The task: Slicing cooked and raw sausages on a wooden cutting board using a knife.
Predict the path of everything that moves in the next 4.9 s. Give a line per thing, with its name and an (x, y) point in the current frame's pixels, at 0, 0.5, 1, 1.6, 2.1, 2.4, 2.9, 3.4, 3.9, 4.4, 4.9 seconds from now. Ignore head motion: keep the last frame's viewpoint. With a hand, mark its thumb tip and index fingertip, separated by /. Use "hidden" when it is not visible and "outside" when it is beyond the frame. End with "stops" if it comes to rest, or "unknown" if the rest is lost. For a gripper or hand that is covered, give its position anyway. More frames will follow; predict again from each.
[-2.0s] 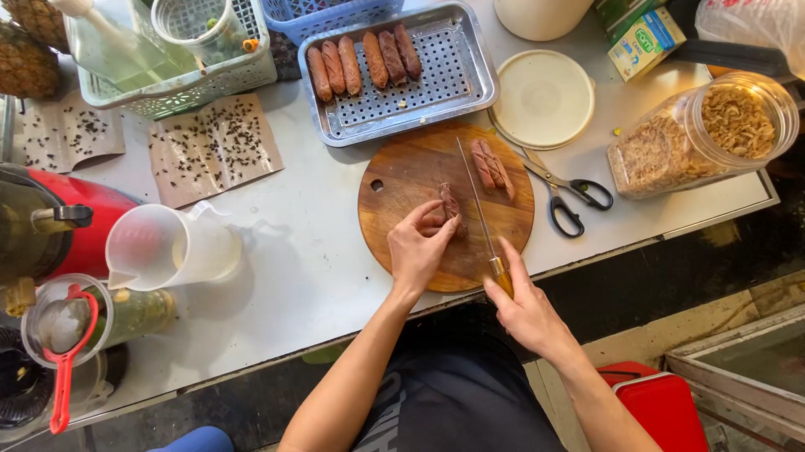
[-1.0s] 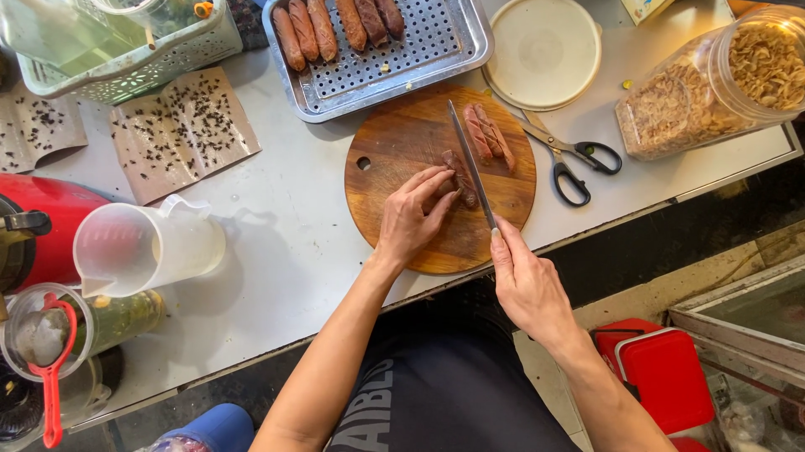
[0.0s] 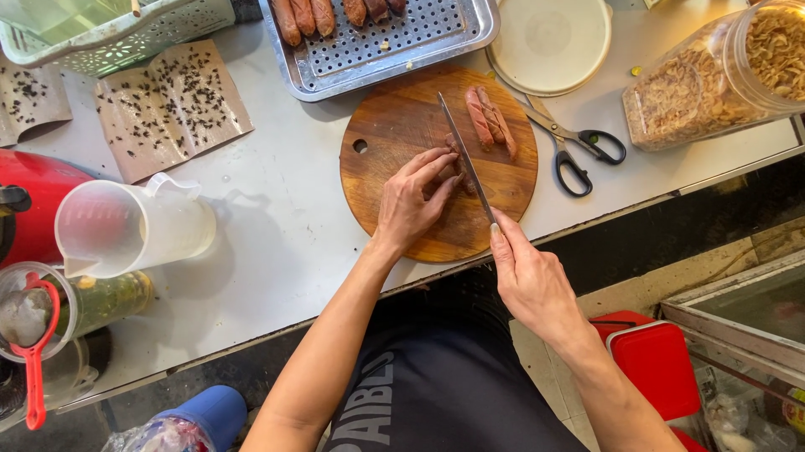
kitchen knife with wooden handle: (472, 171) (485, 198) (475, 177) (459, 152) (477, 206) (477, 200) (459, 170) (456, 170) (456, 169) (463, 178) (470, 166)
dark red sausage: (460, 164) (463, 164) (461, 162) (455, 161) (455, 158) (443, 161) stops
left hand: (456, 181)/(454, 153) (457, 179)/(455, 151) (455, 176)/(453, 149) (452, 172)/(450, 146) (447, 180)/(441, 153) (437, 181)/(433, 157) (447, 182)/(434, 150) stops
right hand: (495, 234)/(496, 208) (509, 259)/(508, 233) (498, 240)/(498, 215) (483, 209)/(484, 189) (501, 266)/(500, 240) (498, 259)/(496, 232) (488, 229)/(490, 206) (485, 228)/(485, 204) (485, 227)/(485, 200) (488, 232)/(488, 205) (493, 222)/(493, 197)

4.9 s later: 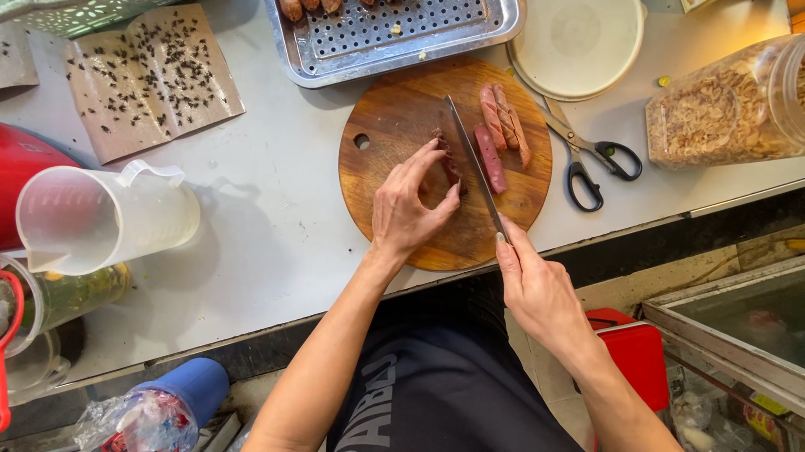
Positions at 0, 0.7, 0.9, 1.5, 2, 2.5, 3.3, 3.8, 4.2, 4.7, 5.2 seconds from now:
kitchen knife with wooden handle: (481, 178) (464, 184) (464, 184) (471, 190) (472, 165) (437, 212) (474, 181) (467, 182) (467, 182) (467, 171) (468, 178)
dark red sausage: (449, 162) (449, 161) (449, 161) (452, 157) (445, 164) (435, 140) (450, 158) stops
left hand: (456, 188)/(441, 151) (450, 187)/(442, 154) (452, 187)/(442, 154) (451, 185)/(443, 152) (450, 184)/(441, 159) (504, 171)/(499, 164) (450, 185)/(437, 150) (456, 191)/(447, 150) stops
right hand: (500, 243)/(501, 213) (486, 252)/(489, 218) (487, 252)/(490, 218) (490, 252)/(493, 219) (493, 232)/(494, 202) (466, 266)/(466, 237) (493, 245)/(496, 218) (490, 246)/(493, 216) (490, 245)/(492, 214) (486, 234)/(486, 204) (492, 243)/(495, 212)

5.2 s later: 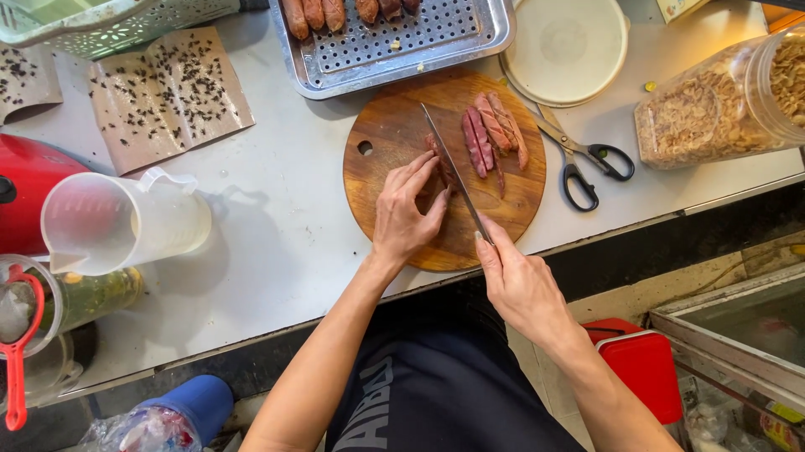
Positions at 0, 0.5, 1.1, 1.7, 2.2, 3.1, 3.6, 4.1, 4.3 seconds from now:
kitchen knife with wooden handle: (458, 181) (454, 188) (450, 172) (458, 202) (447, 195) (452, 186) (443, 188) (441, 187) (436, 187)
dark red sausage: (410, 6) (410, 6) (410, 6) (410, 6) outside (398, 170) (422, 191) (421, 194) (417, 195)
left hand: (446, 193)/(434, 156) (443, 192)/(432, 160) (446, 192)/(437, 159) (419, 38)/(410, 4) (392, 22)/outside (409, 176)/(395, 160) (421, 202)/(413, 171) (424, 214)/(421, 179) (426, 215)/(420, 179)
right hand: (482, 241)/(485, 213) (476, 251)/(480, 219) (470, 230)/(473, 206) (485, 259)/(486, 231) (475, 244)/(473, 217) (463, 252)/(471, 211) (463, 247)/(466, 220) (465, 250)/(470, 230) (463, 256)/(465, 231)

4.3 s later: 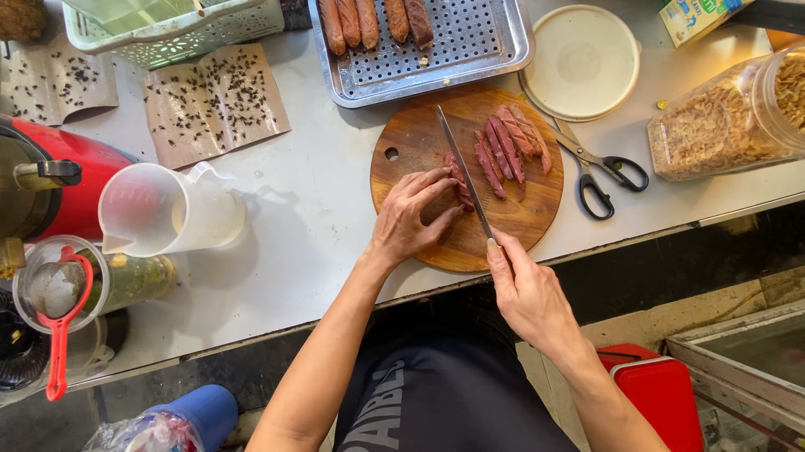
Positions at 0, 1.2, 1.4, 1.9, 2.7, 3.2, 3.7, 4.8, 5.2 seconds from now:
kitchen knife with wooden handle: (469, 183) (479, 209) (475, 203) (463, 180) (468, 214) (466, 194) (463, 190) (466, 184) (459, 186)
dark red sausage: (459, 182) (457, 174) (454, 172) (452, 168) (443, 175) stops
left hand: (457, 212)/(453, 177) (455, 208)/(451, 176) (454, 206)/(450, 175) (452, 203)/(448, 171) (446, 207)/(448, 176) (450, 203)/(442, 168) stops
right hand: (493, 248)/(494, 228) (500, 270)/(502, 246) (498, 263)/(500, 241) (482, 236)/(483, 216) (491, 265)/(485, 257) (489, 253)/(491, 229) (486, 248)/(489, 226) (488, 243)/(490, 223) (480, 243)/(484, 223)

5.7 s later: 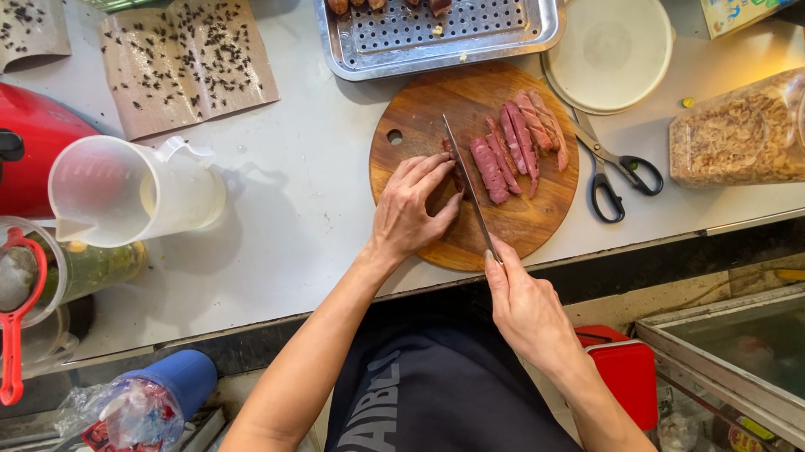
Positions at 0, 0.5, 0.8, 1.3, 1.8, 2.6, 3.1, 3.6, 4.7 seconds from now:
kitchen knife with wooden handle: (474, 198) (479, 183) (478, 227) (454, 219) (491, 179) (479, 184) (486, 204) (489, 185) (484, 205)
dark red sausage: (457, 168) (450, 168) (489, 181) (508, 177) (473, 170) (464, 168) (467, 167) (468, 168) (467, 174)
left hand: (456, 196)/(450, 158) (454, 195)/(446, 161) (493, 170)/(508, 155) (493, 184)/(500, 181) (463, 212)/(475, 184) (467, 203)/(463, 163) (467, 201)/(463, 161) (468, 201)/(464, 162) (463, 196)/(462, 163)
right hand: (491, 260)/(494, 235) (497, 247)/(499, 221) (487, 259)/(491, 231) (479, 269)/(476, 243) (507, 243)/(508, 224) (499, 251)/(500, 228) (499, 265)/(501, 243) (499, 250)/(503, 227) (495, 265)/(498, 240)

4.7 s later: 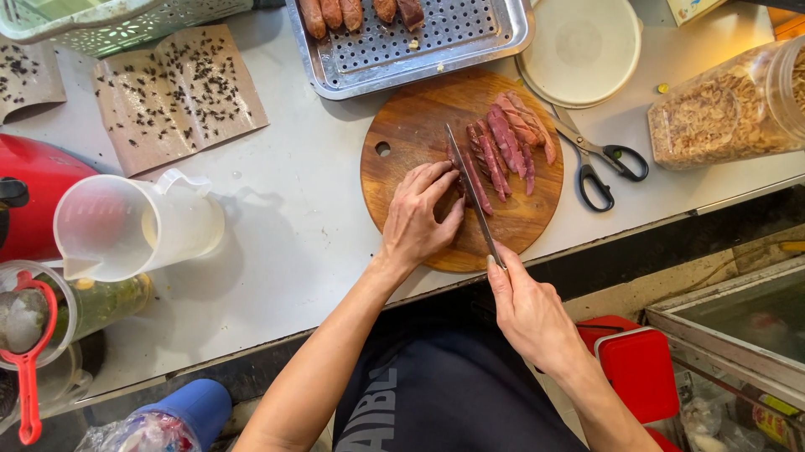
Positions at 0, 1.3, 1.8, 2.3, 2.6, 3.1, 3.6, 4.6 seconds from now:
kitchen knife with wooden handle: (478, 207) (507, 208) (487, 210) (494, 191) (469, 191) (458, 195) (470, 196) (461, 192)
dark red sausage: (460, 180) (497, 156) (487, 169) stops
dark red sausage: (410, 13) (410, 13) outside (428, 73) (457, 187) (447, 198) (447, 196) (445, 188)
left hand: (458, 201)/(454, 169) (503, 180)/(494, 156) (414, 3)/(392, 9) (423, 102)/(406, 100) (455, 200)/(441, 196) (440, 226)/(437, 190) (440, 223)/(438, 188) (439, 216)/(437, 182)
right hand: (494, 264)/(496, 240) (510, 269)/(514, 229) (514, 275)/(507, 241) (514, 253)/(514, 224) (488, 256)/(489, 227) (480, 260)/(479, 231) (488, 264)/(491, 233) (487, 260)/(487, 231)

